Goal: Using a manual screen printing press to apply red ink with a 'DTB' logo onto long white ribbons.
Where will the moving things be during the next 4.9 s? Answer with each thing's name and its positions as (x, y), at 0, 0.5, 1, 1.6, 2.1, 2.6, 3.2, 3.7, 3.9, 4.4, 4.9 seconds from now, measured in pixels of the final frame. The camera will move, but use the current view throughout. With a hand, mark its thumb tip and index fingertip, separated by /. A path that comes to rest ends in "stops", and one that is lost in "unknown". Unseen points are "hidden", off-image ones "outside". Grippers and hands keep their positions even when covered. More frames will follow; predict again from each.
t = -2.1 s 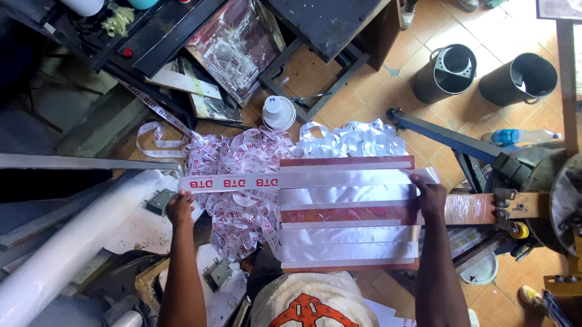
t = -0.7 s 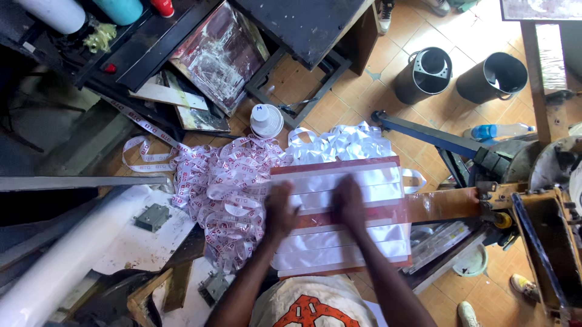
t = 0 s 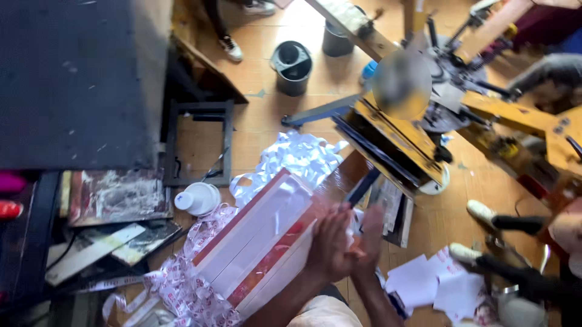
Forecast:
wooden screen frame with red ink: hidden outside outside outside (451, 237) (313, 218) (280, 230) (288, 231) (294, 228) (291, 217) (296, 208)
dark squeegee: hidden outside outside outside outside outside (342, 169) (327, 153) (334, 152) (341, 176) (296, 226)
left hand: (359, 255)/(350, 213) (394, 207)/(376, 165) (321, 324)/(299, 289) outside outside outside outside outside outside outside outside
right hand: (351, 236)/(368, 213) (353, 205)/(377, 176) outside/(302, 306) outside unknown

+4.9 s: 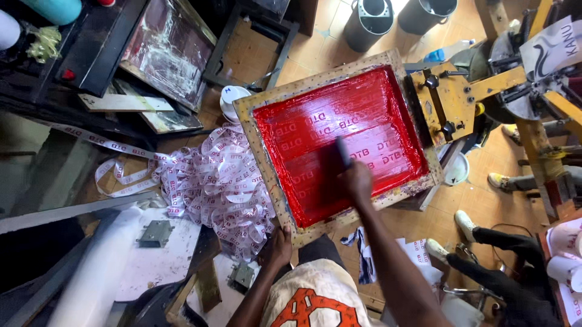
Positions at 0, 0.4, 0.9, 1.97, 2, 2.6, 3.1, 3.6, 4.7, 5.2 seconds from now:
dark squeegee: (343, 156) (297, 174) (409, 135) (390, 99) (391, 95) (339, 102) (277, 128) (396, 93) (257, 136) (374, 97)
right hand: (347, 177)/(346, 172) (310, 188)/(310, 183) (405, 151)/(409, 147) (390, 108)/(396, 105) (393, 105)/(397, 102) (343, 127)/(344, 124) (298, 148)/(297, 142) (399, 104)/(404, 100) (283, 154)/(282, 149) (378, 106)/(384, 98)

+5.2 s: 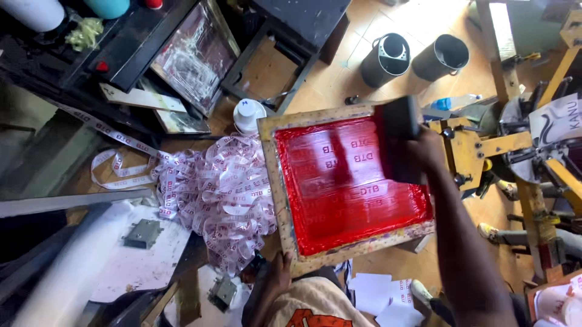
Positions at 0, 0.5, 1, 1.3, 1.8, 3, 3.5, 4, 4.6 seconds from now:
wooden screen frame with red ink: (353, 184) (358, 170) (366, 171) (399, 186) (508, 205) outside stops
dark squeegee: (400, 136) (431, 127) (464, 136) (464, 136) (464, 136) (464, 136) hidden hidden hidden
long white ribbon: hidden hidden hidden hidden (340, 207) (357, 201) (387, 206) (325, 205) (322, 208)
left hand: (289, 254)/(288, 259) (285, 247)/(284, 249) (289, 239)/(289, 251) (293, 258)/(298, 274) (301, 234)/(308, 241) (298, 218)/(298, 221) (282, 227)/(279, 222) (165, 244)/(169, 241) (158, 246)/(161, 243)
right hand: (397, 144)/(403, 137) (426, 139)/(432, 136) (361, 226)/(360, 223) (336, 301)/(332, 288) outside (415, 182)/(404, 181) (472, 200)/(470, 191) (411, 187)/(411, 191) (408, 184)/(409, 188)

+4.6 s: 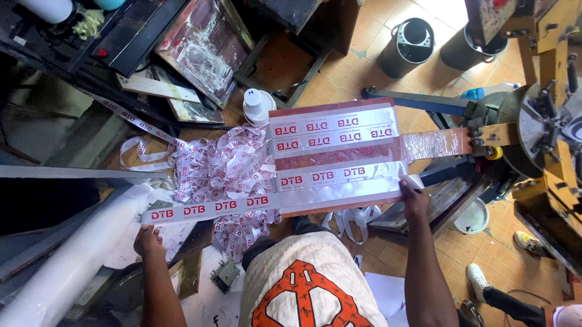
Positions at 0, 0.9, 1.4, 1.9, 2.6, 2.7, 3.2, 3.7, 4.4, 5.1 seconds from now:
long white ribbon: (338, 175) (338, 175) (338, 175) (336, 178) (335, 180) (320, 178) (312, 180) (315, 180) (316, 181) (335, 178)
long white ribbon: (300, 199) (337, 194) (346, 189) (344, 181) stops
left hand: (145, 224)/(149, 222) (304, 218)/(299, 199) (258, 182)/(275, 192) (270, 189)/(271, 194) (231, 193)/(229, 196) (212, 199)/(210, 201) (170, 206)/(176, 206) (177, 205)/(184, 205) (181, 203)/(186, 203) (319, 209)/(314, 192)
right hand: (403, 179)/(405, 183) (360, 197)/(353, 203) (407, 164)/(387, 172) (416, 171)/(418, 172) (438, 169)/(441, 168) (417, 166)/(419, 170) (397, 166)/(402, 173) (405, 167)/(408, 173) (407, 168)/(410, 174) (326, 201)/(325, 189)

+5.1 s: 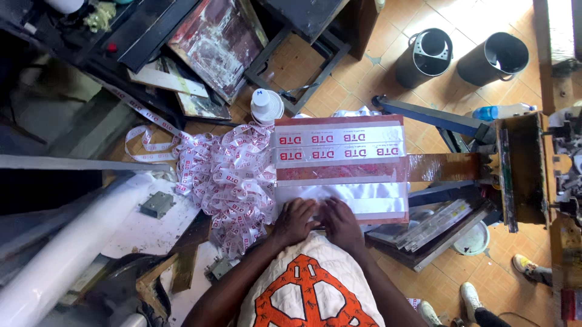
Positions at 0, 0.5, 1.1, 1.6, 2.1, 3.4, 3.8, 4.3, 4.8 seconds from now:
long white ribbon: (338, 153) (338, 153) (338, 153) (338, 153) (338, 153) (332, 152) (318, 153) (308, 168) (295, 163)
long white ribbon: (338, 192) (341, 193) (343, 190) (341, 191) (350, 186) (330, 179) stops
left hand: (319, 222)/(316, 204) (295, 217)/(291, 202) (295, 214)/(291, 201) (294, 214)/(291, 202) (324, 217)/(319, 194) (298, 161)/(297, 163) (224, 168)/(224, 167) (153, 182)/(155, 183) (135, 182)/(138, 181)
right hand: (326, 217)/(326, 204) (395, 191)/(396, 197) (401, 188)/(405, 194) (401, 189)/(406, 193) (322, 219)/(330, 194) (369, 182)/(350, 183) (420, 157)/(401, 149) (428, 163)/(434, 165) (402, 156)/(410, 158)

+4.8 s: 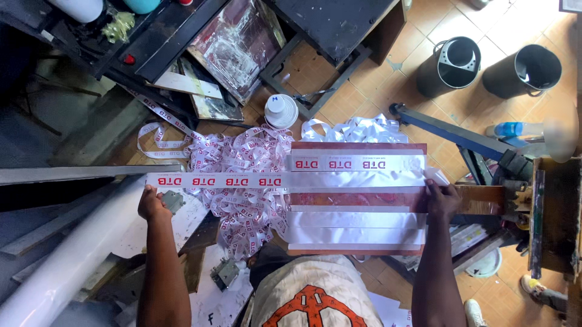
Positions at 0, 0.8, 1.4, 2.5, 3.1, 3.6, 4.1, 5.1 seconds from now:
long white ribbon: (356, 163) (356, 163) (356, 163) (353, 168) (349, 167) (335, 173) (336, 171) (341, 170)
long white ribbon: (314, 180) (320, 185) (352, 186) stops
left hand: (148, 187)/(152, 186) (154, 189)/(161, 191) (322, 207)/(320, 186) (284, 177)/(283, 179) (283, 169)/(282, 173) (192, 183)/(199, 182) (180, 185)/(187, 184) (254, 171)/(251, 167)
right hand: (427, 178)/(435, 180) (427, 181)/(437, 184) (336, 210)/(337, 193) (379, 200)/(375, 202) (441, 169)/(417, 161) (432, 170)/(437, 168) (412, 169)/(421, 169) (416, 161)/(426, 170)

